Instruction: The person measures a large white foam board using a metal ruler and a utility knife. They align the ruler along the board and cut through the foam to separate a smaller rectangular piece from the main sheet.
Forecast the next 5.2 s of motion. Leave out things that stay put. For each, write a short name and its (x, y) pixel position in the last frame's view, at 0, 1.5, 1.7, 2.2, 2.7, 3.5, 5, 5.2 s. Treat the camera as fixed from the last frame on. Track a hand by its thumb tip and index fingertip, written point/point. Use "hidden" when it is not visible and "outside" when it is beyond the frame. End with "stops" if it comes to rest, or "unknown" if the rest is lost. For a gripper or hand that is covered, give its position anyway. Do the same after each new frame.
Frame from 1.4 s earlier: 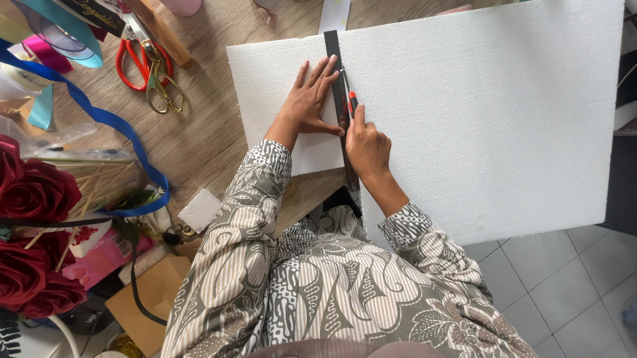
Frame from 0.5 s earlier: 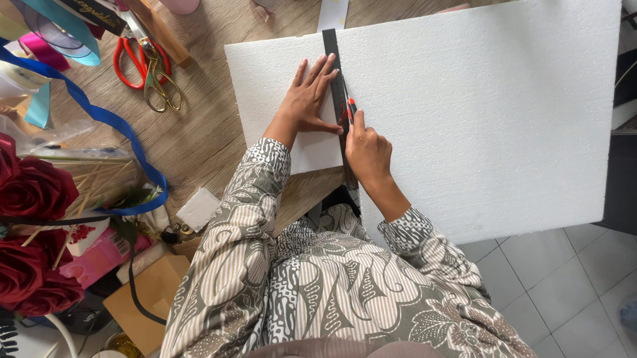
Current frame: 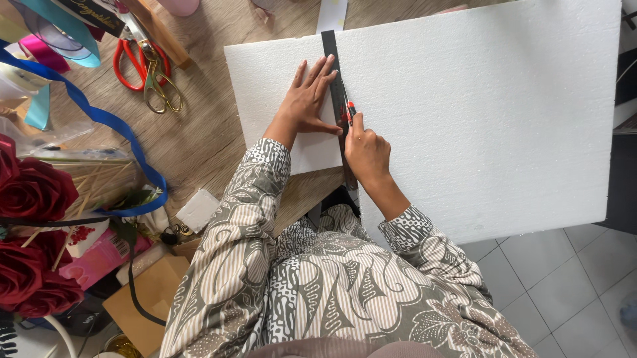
red and black utility knife: (350, 109) (355, 124) (356, 126) (358, 132) (359, 137) (361, 146) (366, 165) (367, 168)
right hand: (351, 131)/(360, 116) (357, 145)/(363, 138) (357, 146)/(364, 141) (359, 151)/(366, 146) (361, 158)/(366, 152) (362, 166)/(369, 160) (368, 185)/(374, 176) (370, 187)/(375, 181)

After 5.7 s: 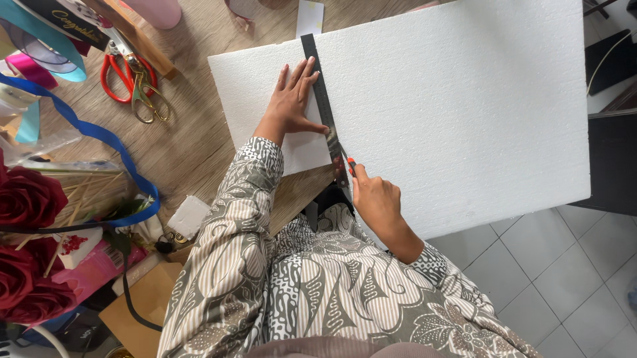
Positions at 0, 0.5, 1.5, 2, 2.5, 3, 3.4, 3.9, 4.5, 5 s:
red and black utility knife: (352, 164) (353, 169) (355, 175) (366, 181) (331, 55) (322, 51) (318, 53) (316, 55) (319, 56) (320, 63)
right hand: (356, 182)/(361, 176) (358, 186)/(361, 180) (360, 193)/(364, 186) (370, 195)/(375, 190) (333, 71)/(337, 61) (326, 68)/(330, 61) (324, 68)/(325, 61) (321, 69)/(323, 63) (323, 70)/(326, 65) (325, 77)/(326, 71)

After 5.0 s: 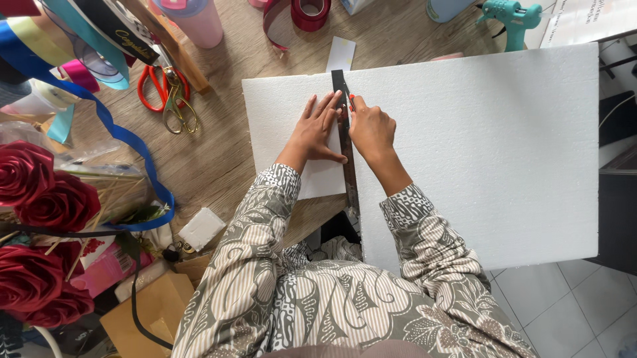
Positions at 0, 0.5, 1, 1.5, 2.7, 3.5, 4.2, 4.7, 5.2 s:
red and black utility knife: (351, 100) (351, 102) (352, 104) (354, 109) (357, 125) (359, 135) (361, 142) (362, 151) (364, 153)
right hand: (354, 114)/(356, 109) (352, 113)/(355, 109) (353, 116)/(357, 111) (357, 123)/(360, 118) (359, 137)/(362, 133) (361, 148)/(364, 143) (362, 156)/(365, 150) (364, 165)/(366, 160) (366, 166)/(375, 165)

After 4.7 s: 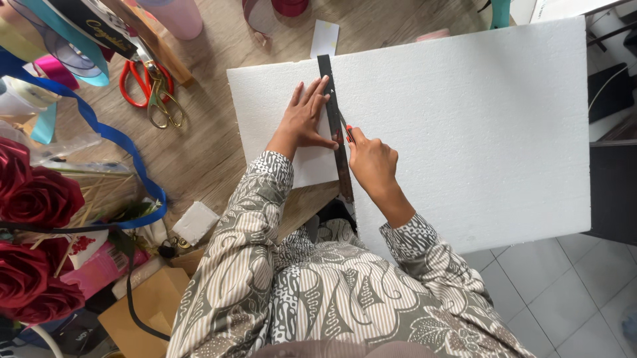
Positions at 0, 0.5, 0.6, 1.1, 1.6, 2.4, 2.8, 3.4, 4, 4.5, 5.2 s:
red and black utility knife: (349, 132) (352, 135) (352, 135) (351, 137) (347, 135) (346, 140) (346, 141) (348, 152) (349, 154) (352, 162) (353, 170)
left hand: (340, 148)/(327, 98) (337, 148)/(334, 94) (337, 150)/(340, 93) stops
right hand: (352, 147)/(354, 142) (355, 148)/(364, 146) (357, 150)/(364, 146) (355, 152)/(359, 140) (349, 145)/(353, 136) (352, 151)/(348, 137) (352, 151)/(347, 137) (354, 162)/(350, 147) (354, 166)/(351, 151) (357, 175)/(355, 157) (358, 180)/(356, 164)

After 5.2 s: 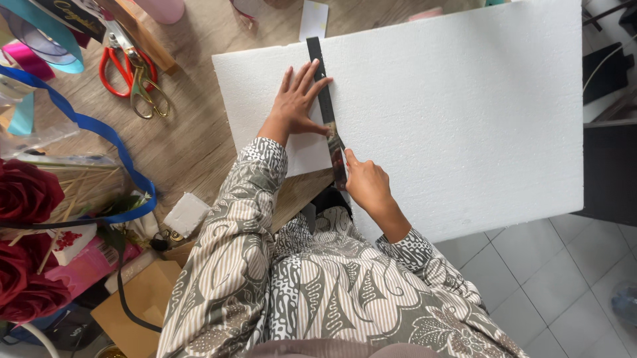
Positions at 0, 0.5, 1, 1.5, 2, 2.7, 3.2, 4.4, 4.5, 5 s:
red and black utility knife: (345, 157) (350, 168) (349, 172) (352, 180) (352, 181) (354, 185) (394, 172) (339, 84) stops
metal ruler: (327, 113) (330, 114) (332, 116) (333, 118) (336, 119) (338, 120) (333, 121) (198, 117) (187, 114) (187, 114)
left hand: (330, 135)/(331, 78) (331, 136)/(332, 77) (331, 136)/(333, 78) (332, 136)/(333, 78) (331, 135)/(333, 78) (333, 137)/(334, 78) (329, 140)/(331, 75) (278, 112)/(220, 94) (272, 107)/(212, 92) (253, 105)/(205, 100)
right hand: (350, 167)/(349, 151) (357, 183)/(353, 163) (361, 191)/(353, 165) (360, 197)/(356, 175) (365, 203)/(357, 175) (364, 211)/(356, 181) (395, 183)/(393, 174) (338, 87)/(337, 80) stops

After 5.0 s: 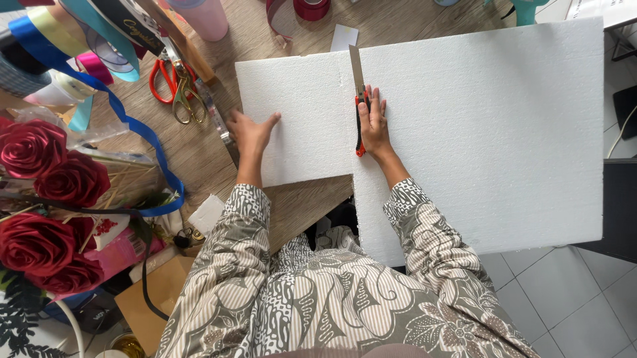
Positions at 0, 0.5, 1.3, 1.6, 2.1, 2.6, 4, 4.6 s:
red and black utility knife: (360, 101) (359, 102) (359, 103) (364, 100) (382, 93) (400, 96) (354, 97) (360, 93)
large white foam board: (480, 144) (480, 144) (480, 144) (474, 144) (460, 133) (459, 132) (451, 136) (459, 141)
small white foam piece: (298, 118) (297, 117) (296, 117) (298, 116) (294, 106) (295, 103) (278, 100) (275, 115)
left hand: (279, 116)/(236, 109) (283, 114)/(244, 110) (284, 113)/(241, 108) (258, 89)/(245, 113) (242, 76)/(252, 97) (239, 77)/(253, 100) (261, 91)/(232, 91) (262, 105)/(213, 75)
right hand: (360, 103)/(359, 99) (361, 105)/(361, 96) (359, 106)/(359, 103) (365, 106)/(366, 94) (384, 101)/(377, 108) (399, 98)/(383, 105) (355, 99)/(350, 100) (359, 89)/(357, 102)

